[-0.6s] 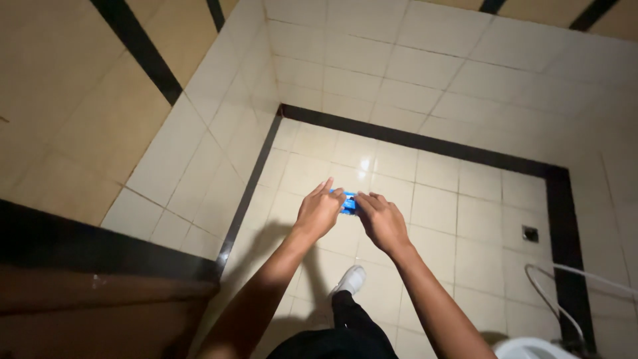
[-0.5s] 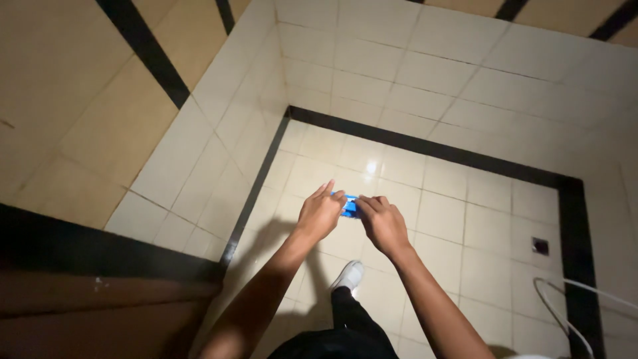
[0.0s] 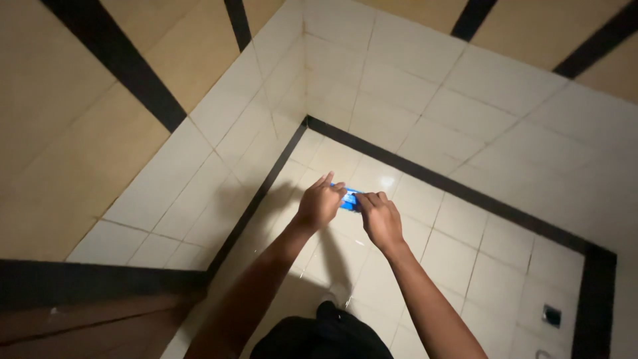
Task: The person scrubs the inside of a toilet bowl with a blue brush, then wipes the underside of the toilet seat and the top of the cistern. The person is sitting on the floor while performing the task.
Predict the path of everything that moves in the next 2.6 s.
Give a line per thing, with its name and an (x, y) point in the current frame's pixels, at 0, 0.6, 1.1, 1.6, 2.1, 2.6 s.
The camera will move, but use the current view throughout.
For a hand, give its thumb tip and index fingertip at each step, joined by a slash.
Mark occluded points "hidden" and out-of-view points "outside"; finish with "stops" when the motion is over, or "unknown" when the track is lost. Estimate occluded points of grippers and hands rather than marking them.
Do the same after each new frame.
small blue scrub brush: (349, 199) (353, 205) (360, 210) (371, 221) outside outside
left hand: (340, 199)/(343, 192) (340, 204)/(345, 197) (353, 207)/(352, 201) (360, 226)/(366, 209) outside outside
right hand: (364, 208)/(357, 196) (366, 213)/(360, 199) (363, 212)/(361, 199) (380, 231)/(379, 219) outside outside

